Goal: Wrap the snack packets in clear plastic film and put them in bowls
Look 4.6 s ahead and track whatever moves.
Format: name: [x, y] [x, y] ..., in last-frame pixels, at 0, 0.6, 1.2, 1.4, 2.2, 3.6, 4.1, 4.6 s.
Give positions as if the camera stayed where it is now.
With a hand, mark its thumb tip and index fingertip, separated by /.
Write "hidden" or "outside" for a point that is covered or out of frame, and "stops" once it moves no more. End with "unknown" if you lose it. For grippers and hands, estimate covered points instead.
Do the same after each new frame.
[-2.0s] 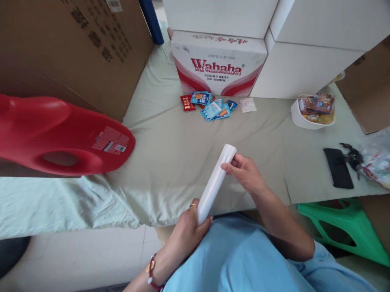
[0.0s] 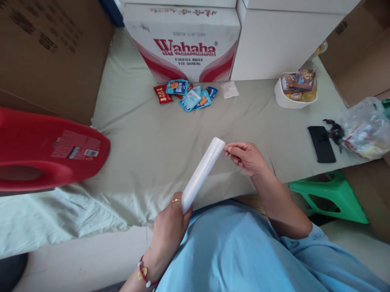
roll of clear plastic film: [202, 175] [203, 176] [203, 176] [203, 177] [205, 179] [198, 178] [194, 169] [188, 167]
sheet of clear plastic film: hidden hidden hidden hidden hidden [207, 177] [204, 169] [200, 168]
left hand: [187, 203]/[184, 204] [184, 204]/[182, 206] [188, 206]/[186, 206] [186, 206]/[183, 205] [196, 200]/[194, 212] [193, 190]/[197, 202] [190, 179]/[197, 187] [184, 173]/[200, 180]
right hand: [225, 148]/[225, 151] [223, 149]/[228, 152] [224, 149]/[225, 151] [224, 149]/[226, 152] [227, 152]/[230, 153] [210, 160]/[215, 168] [203, 172]/[211, 178] [202, 175]/[210, 182]

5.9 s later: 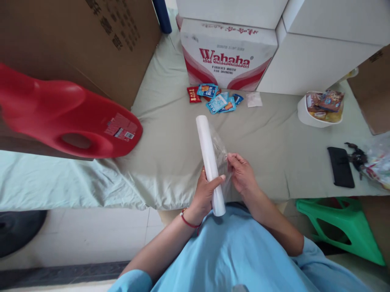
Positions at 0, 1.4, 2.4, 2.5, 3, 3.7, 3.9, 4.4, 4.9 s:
roll of clear plastic film: [210, 164] [207, 169] [190, 171] [186, 163] [183, 157] [189, 157] stops
sheet of clear plastic film: [224, 162] [250, 162] [239, 158] [234, 158] [230, 157] [235, 159] [234, 158] stops
left hand: [226, 175]/[215, 168] [213, 171]/[209, 165] [199, 166]/[191, 162] [198, 159]/[186, 155] [190, 151]/[178, 138] [214, 123]/[212, 122] [220, 113]/[215, 100] [209, 93]/[204, 99] [225, 102]/[217, 98]
right hand: [227, 154]/[228, 160] [296, 149]/[292, 156] [286, 147]/[287, 154] [274, 147]/[275, 153] [268, 147]/[269, 153] stops

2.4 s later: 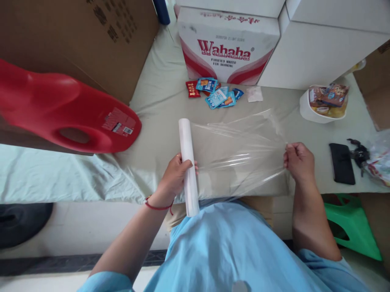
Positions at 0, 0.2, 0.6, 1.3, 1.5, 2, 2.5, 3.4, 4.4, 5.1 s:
roll of clear plastic film: [188, 166] [185, 159] [183, 152] [188, 152] stops
light blue snack packets: [220, 98] [220, 98] [220, 98] [220, 98] [220, 98] [220, 98] [221, 99] [221, 106] [220, 107] [251, 146]
sheet of clear plastic film: [239, 154] [233, 154] [229, 153] [236, 154] [235, 153] [234, 148] [234, 150] [234, 152] [234, 151] [237, 160]
left hand: [197, 162]/[190, 157] [197, 154]/[185, 150] [189, 147]/[177, 133] [213, 119]/[211, 117] [220, 109]/[215, 95] [209, 88]/[204, 94] [225, 97]/[217, 93] [221, 116]/[225, 96] [219, 117]/[214, 101] [245, 155]/[247, 141]
right hand: [287, 144]/[287, 151] [274, 143]/[275, 150] [268, 143]/[269, 149] [269, 144]/[269, 151] [269, 144]/[268, 151] [269, 144]/[269, 152] stops

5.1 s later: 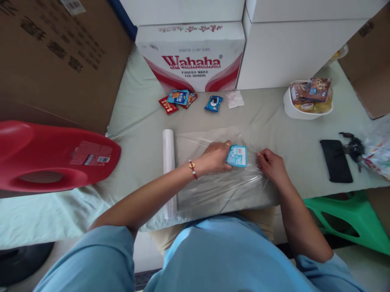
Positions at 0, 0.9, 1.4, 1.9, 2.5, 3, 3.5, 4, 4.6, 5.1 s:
roll of clear plastic film: [169, 172] [169, 172] [169, 172] [169, 172] [162, 181] [164, 190] [165, 198] [131, 218] [129, 191] [127, 193]
light blue snack packets: [236, 156] [228, 160] [221, 160] stops
sheet of clear plastic film: [222, 173] [221, 172] [215, 176] [215, 176] [215, 176] [207, 177] [208, 182] [218, 183] [201, 194] [201, 194]
left hand: [230, 167]/[231, 151] [224, 175]/[228, 146] [216, 167]/[213, 147] [179, 164]/[167, 157] [167, 169]/[163, 168] [167, 176]/[165, 178] [166, 181]/[166, 185] [134, 202]/[130, 205] [140, 178]/[128, 177] [193, 185]/[198, 175]
right hand: [257, 153]/[259, 160] [257, 157]/[259, 163] [227, 165]/[220, 152] [206, 162]/[202, 149] [207, 162]/[199, 152] [207, 162]/[200, 152] [206, 163]/[200, 153] [207, 164]/[201, 154] stops

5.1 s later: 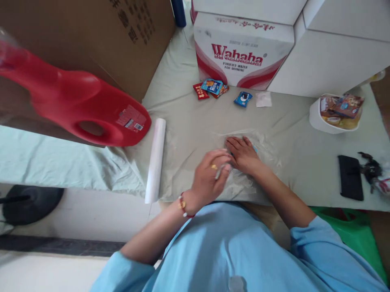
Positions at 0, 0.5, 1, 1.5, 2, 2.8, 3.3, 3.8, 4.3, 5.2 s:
light blue snack packets: [241, 153] [241, 153] [241, 153] [241, 153] [241, 153] [244, 153] [239, 153] [238, 152] [239, 151] [227, 150]
sheet of clear plastic film: [247, 165] [247, 165] [247, 165] [247, 152] [244, 144] [238, 149] [245, 153] [248, 154] [253, 152] [228, 150]
left hand: [223, 163]/[226, 157] [217, 155]/[219, 145] [212, 188]/[230, 183] [213, 159]/[214, 161] [189, 146]/[192, 141] [241, 158]/[245, 154] [216, 156]/[219, 155] [221, 150]/[221, 151] [243, 165]/[246, 152] [234, 173]/[236, 171]
right hand: [226, 155]/[224, 143] [235, 156]/[232, 140] [262, 194]/[255, 176] [267, 155]/[263, 157] [273, 129]/[271, 129] [244, 146]/[236, 145] [245, 159]/[233, 159] [245, 166]/[236, 164] [266, 156]/[261, 152] [226, 146]/[225, 146]

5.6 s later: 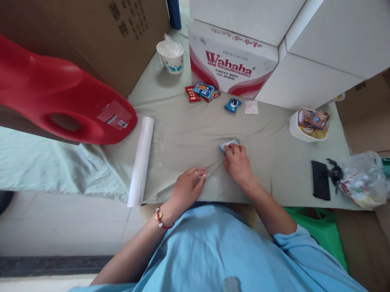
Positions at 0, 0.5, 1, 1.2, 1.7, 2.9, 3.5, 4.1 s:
light blue snack packets: [230, 146] [222, 168] [300, 137] [326, 116] [306, 118] [313, 119] stops
sheet of clear plastic film: [230, 146] [222, 168] [300, 137] [326, 116] [306, 118] [313, 119] stops
white paper bowl with teal pattern: [171, 57] [171, 57] [171, 57] [171, 57] [171, 57] [171, 57] [172, 57] [222, 155]
left hand: [204, 174]/[207, 176] [226, 166]/[223, 168] [201, 172]/[201, 170] [194, 177]/[197, 174] [195, 177]/[198, 174] [186, 128]/[189, 129] [173, 70]/[174, 65] [212, 166]/[214, 170]
right hand: [226, 155]/[223, 147] [232, 164]/[228, 159] [310, 132]/[308, 126] [340, 106]/[332, 103] [311, 109]/[307, 108] [275, 146]/[277, 133] [267, 158]/[267, 146] [258, 158]/[259, 143]

